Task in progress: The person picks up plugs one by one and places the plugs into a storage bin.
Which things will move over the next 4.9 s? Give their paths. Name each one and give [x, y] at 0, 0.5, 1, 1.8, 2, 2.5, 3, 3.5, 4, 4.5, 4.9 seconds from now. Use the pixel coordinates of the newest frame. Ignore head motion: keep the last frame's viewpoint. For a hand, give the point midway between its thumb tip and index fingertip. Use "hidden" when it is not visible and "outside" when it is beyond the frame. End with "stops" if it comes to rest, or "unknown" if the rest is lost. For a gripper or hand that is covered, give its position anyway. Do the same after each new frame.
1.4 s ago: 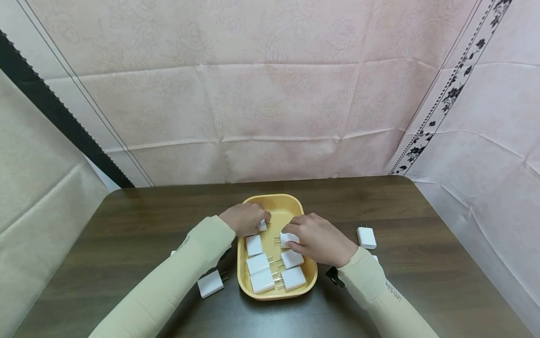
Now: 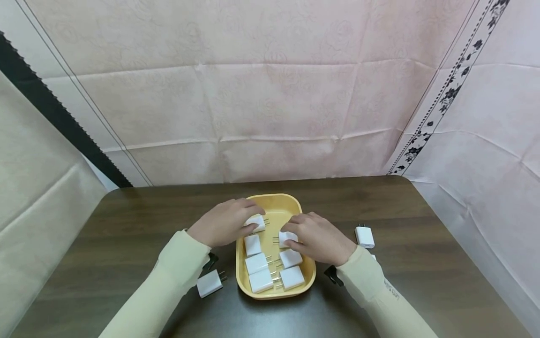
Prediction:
left hand: [258, 223] [255, 228] [251, 231] [246, 234] stops
right hand: [282, 239] [281, 240] [282, 238] [289, 232] [293, 228] [310, 217] [319, 218] [330, 220] [342, 218] [347, 219] [351, 223]

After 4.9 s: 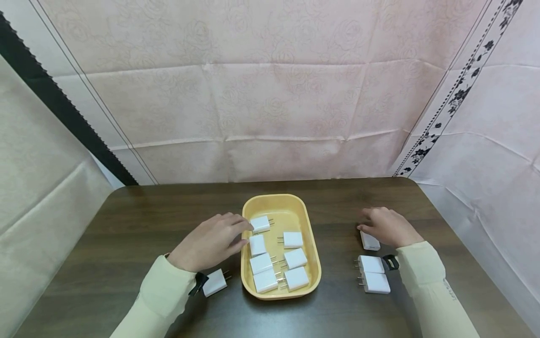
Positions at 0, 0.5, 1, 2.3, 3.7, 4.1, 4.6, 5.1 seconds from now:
white plug adapter: [370, 241] [370, 242] [369, 240] [359, 227] [324, 219] [316, 220] [306, 221] [296, 220]
right hand: [356, 225] [357, 230] [355, 232] [353, 228] [314, 216] [305, 218] [296, 220] [290, 219]

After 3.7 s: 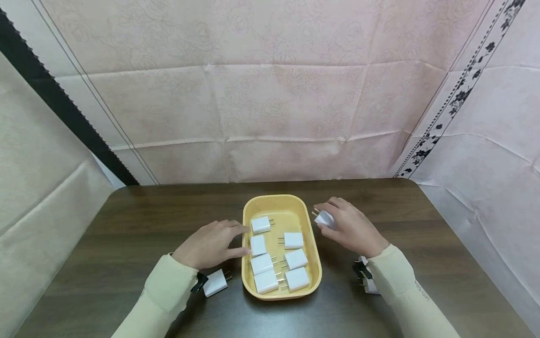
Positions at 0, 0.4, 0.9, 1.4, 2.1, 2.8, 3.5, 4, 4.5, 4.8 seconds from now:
white plug adapter: [325, 220] [317, 221] [307, 221] [299, 221] [292, 221] [290, 223] [288, 226] stops
right hand: [315, 217] [306, 219] [297, 221] [291, 220] [283, 223] [284, 226] [283, 229] stops

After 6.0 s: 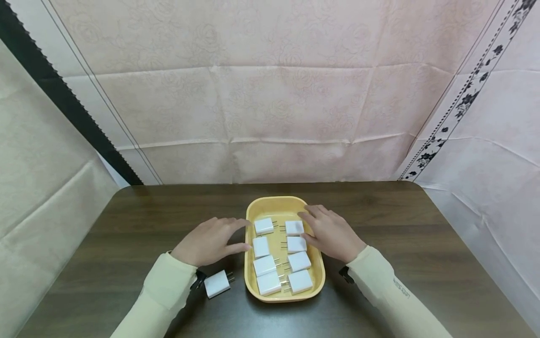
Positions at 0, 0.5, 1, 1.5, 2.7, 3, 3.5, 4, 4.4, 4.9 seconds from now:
white plug adapter: hidden [184, 262] [184, 262] [184, 260] [193, 254] [196, 251] [202, 248] [205, 247] [213, 243] [215, 242]
left hand: [248, 237] [210, 238] [192, 251] [189, 258] [196, 258] [198, 253] [205, 250] [209, 247] [216, 242] [218, 242]

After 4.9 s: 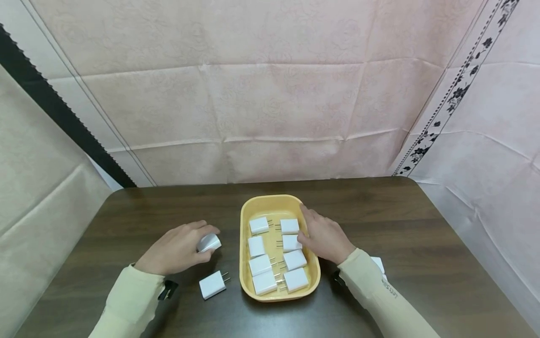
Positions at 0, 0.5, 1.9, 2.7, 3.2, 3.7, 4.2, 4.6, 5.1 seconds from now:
white plug adapter: [209, 243] [212, 242] [227, 240] [239, 244] [246, 248] [252, 253] [257, 257] [261, 259] [264, 262]
left hand: [213, 243] [216, 242] [234, 239] [244, 242] [251, 247] [258, 252] [263, 256] [267, 257] [270, 260]

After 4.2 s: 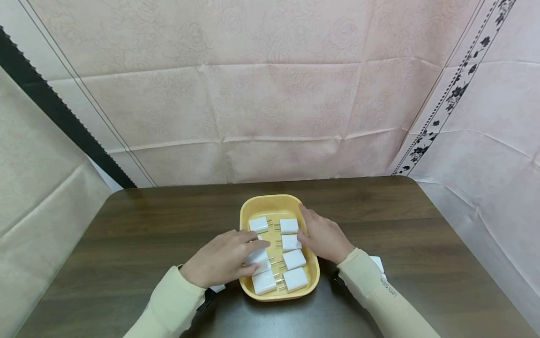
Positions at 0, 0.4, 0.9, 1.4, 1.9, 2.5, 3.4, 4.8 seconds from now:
left hand: [263, 256] [266, 257] [269, 260] [269, 262] [268, 263] [267, 265] [268, 262] [251, 232]

